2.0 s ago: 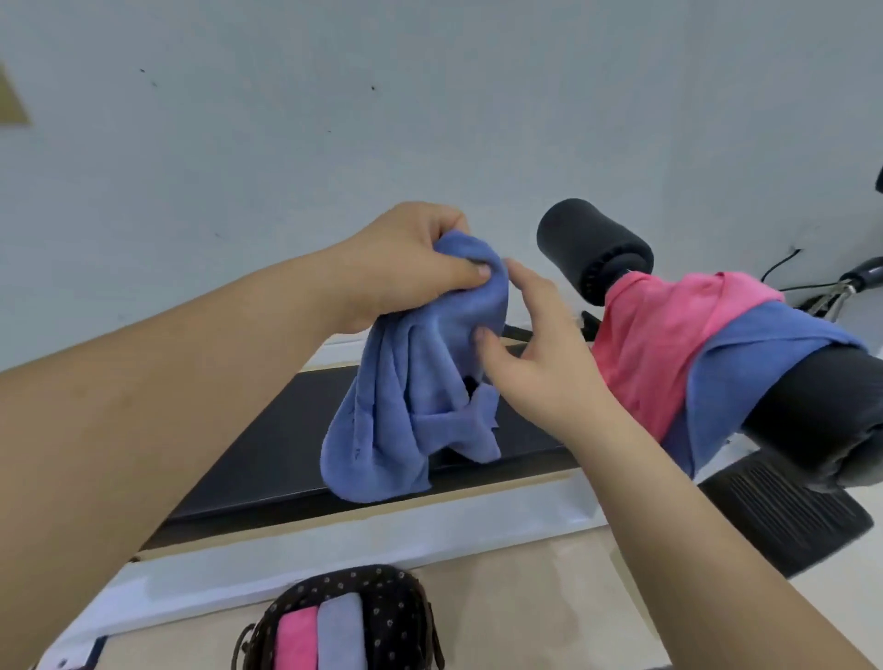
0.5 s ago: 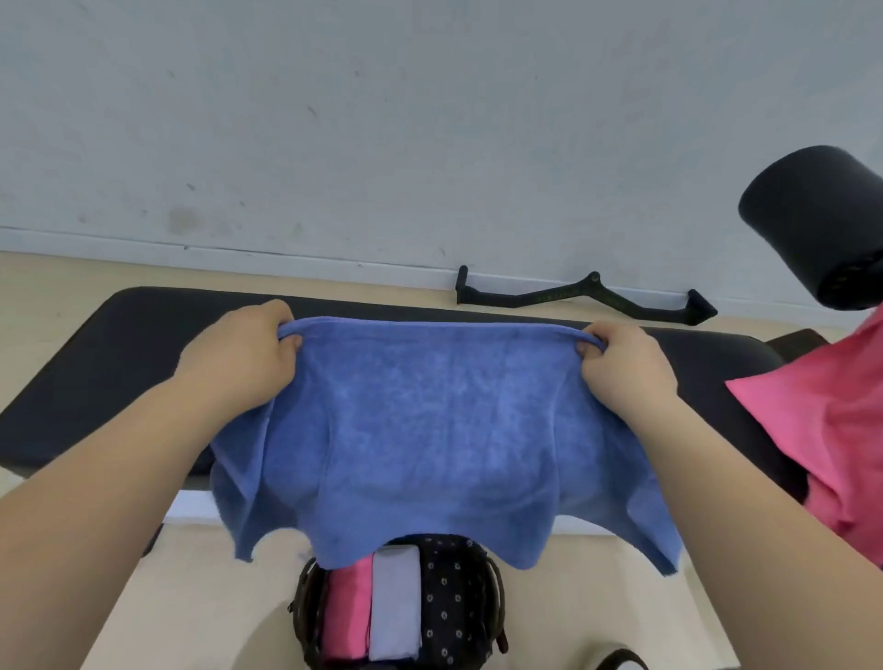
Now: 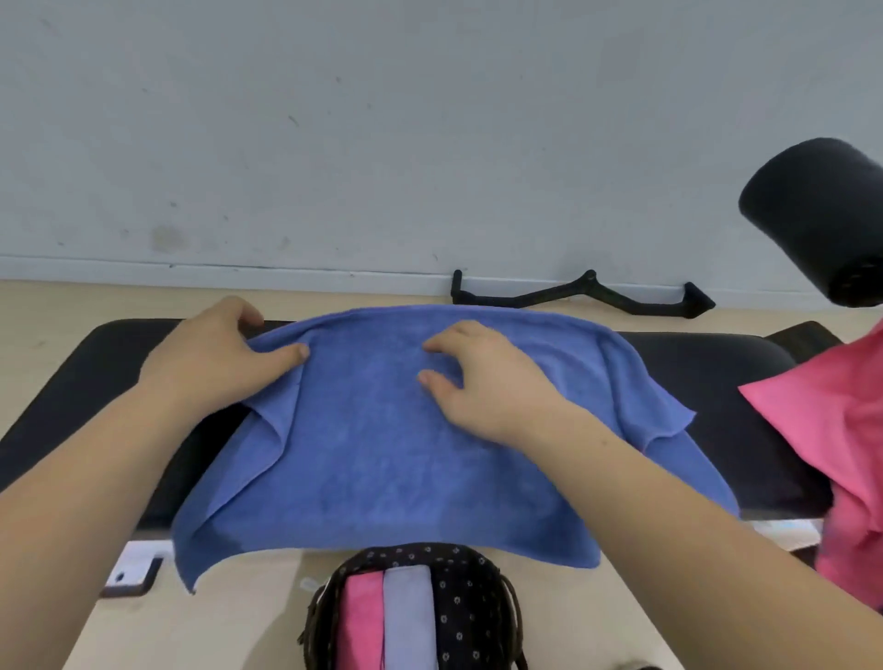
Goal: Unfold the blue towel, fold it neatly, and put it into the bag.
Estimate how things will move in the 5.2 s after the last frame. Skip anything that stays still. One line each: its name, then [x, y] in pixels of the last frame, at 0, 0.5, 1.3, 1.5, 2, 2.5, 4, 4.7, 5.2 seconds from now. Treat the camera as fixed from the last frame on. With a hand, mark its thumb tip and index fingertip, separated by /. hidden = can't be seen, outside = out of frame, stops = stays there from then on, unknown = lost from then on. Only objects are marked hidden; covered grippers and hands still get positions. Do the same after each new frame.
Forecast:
blue towel: [421, 445] [430, 462] [480, 434] [483, 439] [456, 442] [429, 433] [510, 382] [673, 480] [607, 474]
left hand: [307, 350]/[263, 340] [209, 300]/[178, 277] [160, 490]/[182, 388] [116, 481]/[111, 380] [439, 445]/[446, 403] [640, 413]/[644, 397] [699, 387]/[663, 403] [751, 335]/[753, 355] [667, 268]/[681, 281]
right hand: [426, 376]/[427, 350] [345, 384]/[369, 318] [260, 494]/[280, 413] [285, 493]/[299, 421] [517, 412]/[539, 368] [675, 420]/[673, 420] [796, 449]/[810, 470] [790, 476]/[836, 501] [747, 457]/[760, 464]

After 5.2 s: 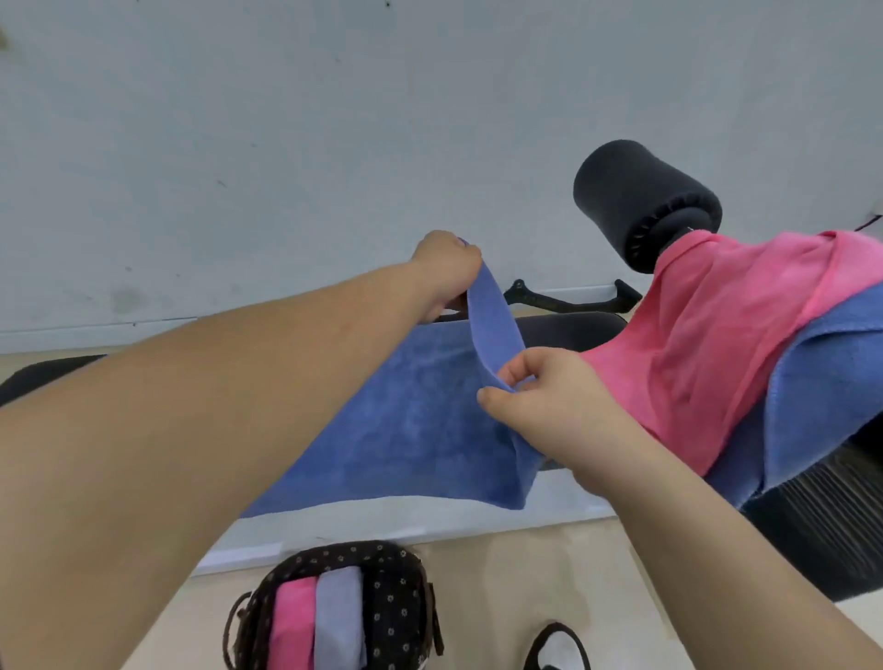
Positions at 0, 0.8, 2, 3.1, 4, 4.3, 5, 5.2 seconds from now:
blue towel: [407, 428] [285, 402] [275, 448] [279, 466] [283, 463] [268, 468] [254, 476] [251, 471]
left hand: [465, 259]/[464, 266] [153, 316]/[161, 331] [215, 399]/[200, 399] [207, 424]/[199, 421] [199, 439]/[163, 444] [181, 445]/[150, 452] [184, 447]/[158, 452] [184, 445]/[157, 452]
right hand: [490, 393]/[506, 399] [124, 448]/[153, 450] [326, 413]/[353, 445] [303, 362]/[313, 355] [315, 352]/[327, 339] [289, 346]/[297, 349] [250, 396]/[289, 379] [273, 396]/[299, 377]

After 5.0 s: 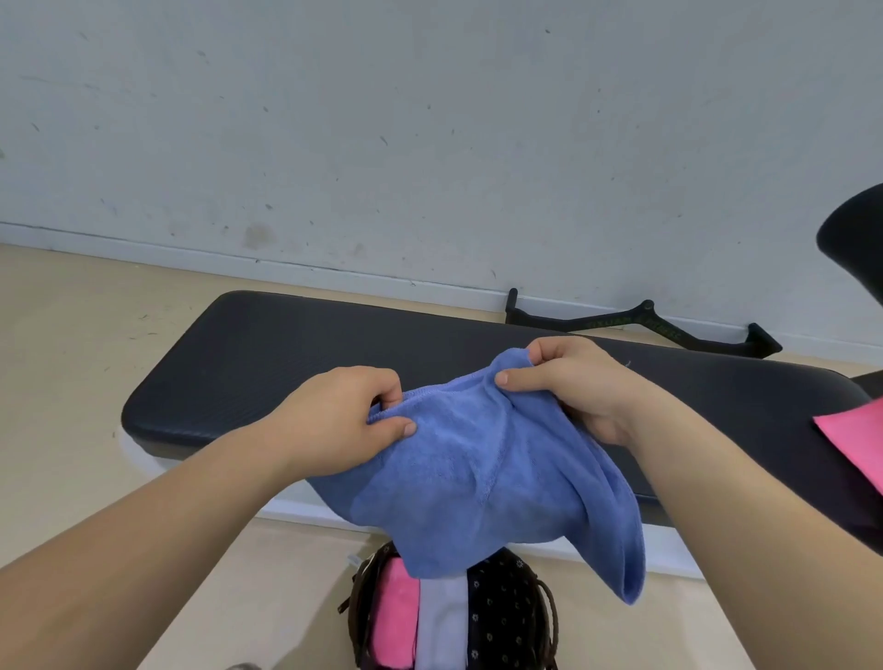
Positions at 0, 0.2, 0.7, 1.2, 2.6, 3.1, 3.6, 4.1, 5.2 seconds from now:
blue towel: [483, 470] [480, 464] [495, 480] [554, 537] [532, 420] [533, 420] [542, 421] [546, 406] [549, 423]
left hand: [409, 419]/[385, 418] [409, 417]/[385, 418] [447, 412]/[395, 416] [446, 508]/[437, 493] [428, 304]/[451, 308] [499, 417]/[485, 414] [447, 498]/[471, 447] [447, 451]/[488, 382] [543, 512]/[520, 519]
right hand: [494, 385]/[523, 374] [505, 388]/[541, 375] [612, 401]/[613, 397] [737, 439]/[724, 430] [635, 322]/[628, 319] [555, 431]/[559, 432] [555, 541]/[565, 423] [613, 488]/[576, 420] [596, 557]/[589, 511]

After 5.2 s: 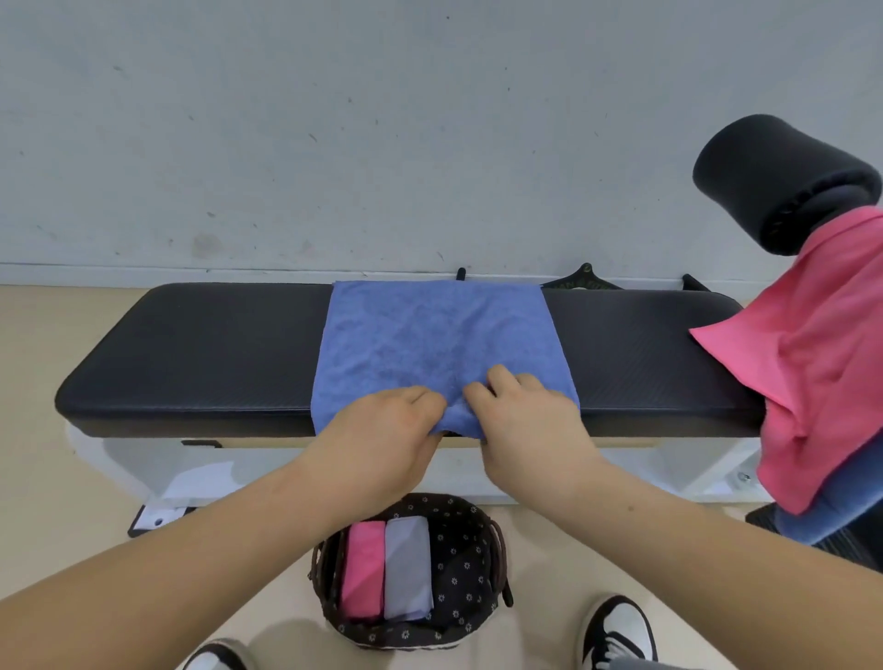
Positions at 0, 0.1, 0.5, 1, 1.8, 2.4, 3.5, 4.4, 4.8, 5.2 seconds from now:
blue towel: [441, 352] [440, 352] [456, 380] [456, 378] [455, 366] [410, 350] [491, 374] [448, 364] [467, 370] [487, 402]
left hand: [434, 423]/[420, 435] [406, 429]/[415, 430] [309, 417]/[298, 422] [317, 353]/[330, 362] [365, 343]/[343, 337] [327, 299]/[328, 312] [485, 316]/[490, 309] [455, 337]/[437, 332] [484, 325]/[478, 308] [504, 352]/[502, 336]
right hand: [497, 463]/[487, 425] [515, 415]/[490, 403] [610, 424]/[610, 424] [575, 329]/[585, 351] [547, 316]/[550, 301] [422, 394]/[416, 339] [513, 335]/[524, 351] [459, 382]/[461, 323] [469, 384]/[461, 330] [502, 389]/[482, 357]

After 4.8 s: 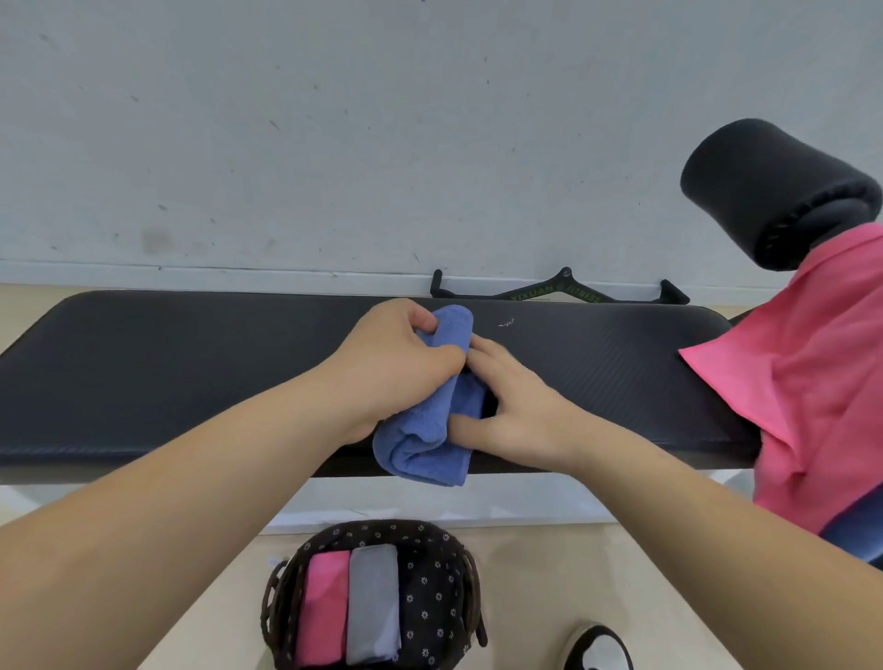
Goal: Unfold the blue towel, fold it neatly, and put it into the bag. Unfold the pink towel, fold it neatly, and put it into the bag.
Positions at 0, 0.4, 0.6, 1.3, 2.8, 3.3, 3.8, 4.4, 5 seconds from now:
blue towel: [435, 403] [458, 440] [468, 348] [428, 493] [412, 574] [417, 573] [430, 591] stops
left hand: [455, 352]/[449, 330] [478, 382]/[476, 362] [483, 391]/[483, 390] [458, 492]/[447, 466] [406, 590]/[392, 554] [409, 596]/[395, 545] [435, 637]/[435, 558] [394, 586]/[408, 578] [621, 463]/[628, 411]
right hand: [437, 422]/[429, 354] [475, 423]/[453, 385] [502, 371]/[484, 370] [471, 434]/[463, 423] [415, 613]/[413, 606] [416, 613]/[432, 600] [438, 552]/[432, 541] [430, 567]/[440, 574] [636, 394]/[622, 414]

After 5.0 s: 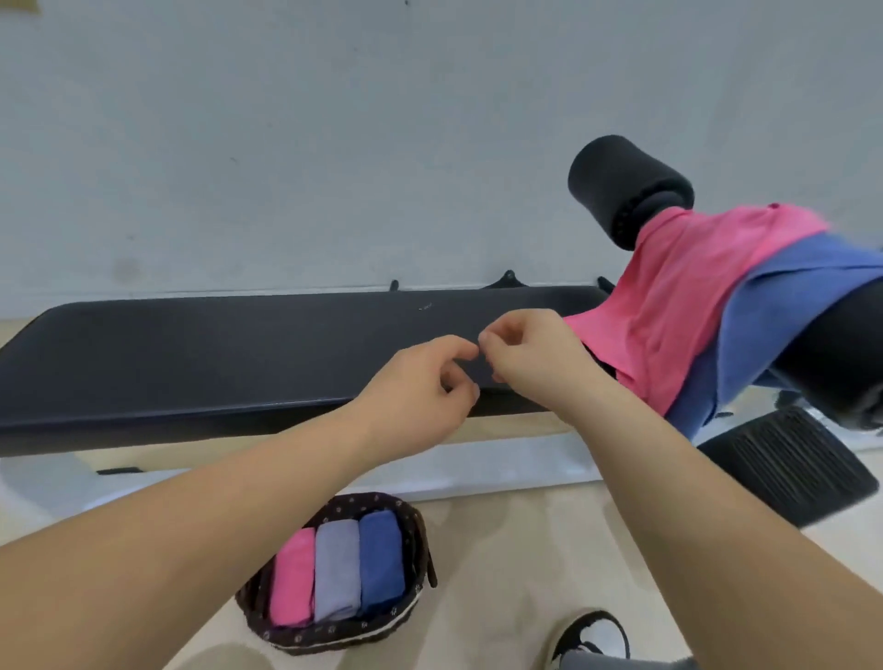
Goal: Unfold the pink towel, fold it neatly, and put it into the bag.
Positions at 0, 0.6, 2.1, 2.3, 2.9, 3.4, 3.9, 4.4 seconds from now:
pink towel: [683, 290] [629, 335] [446, 272] [385, 317] [334, 394] [355, 407] [344, 393] [352, 415]
left hand: [474, 382]/[483, 348] [695, 233]/[652, 204] [556, 5]/[565, 26] [456, 68]/[470, 87] [263, 231]/[199, 256] [126, 316]/[128, 325] [127, 344]/[159, 338] [199, 299]/[209, 294]
right hand: [486, 335]/[480, 351] [706, 234]/[727, 229] [537, 167]/[563, 97] [427, 164]/[426, 157] [320, 303]/[331, 279] [419, 337]/[425, 350] [498, 319]/[468, 305] [494, 292]/[484, 280]

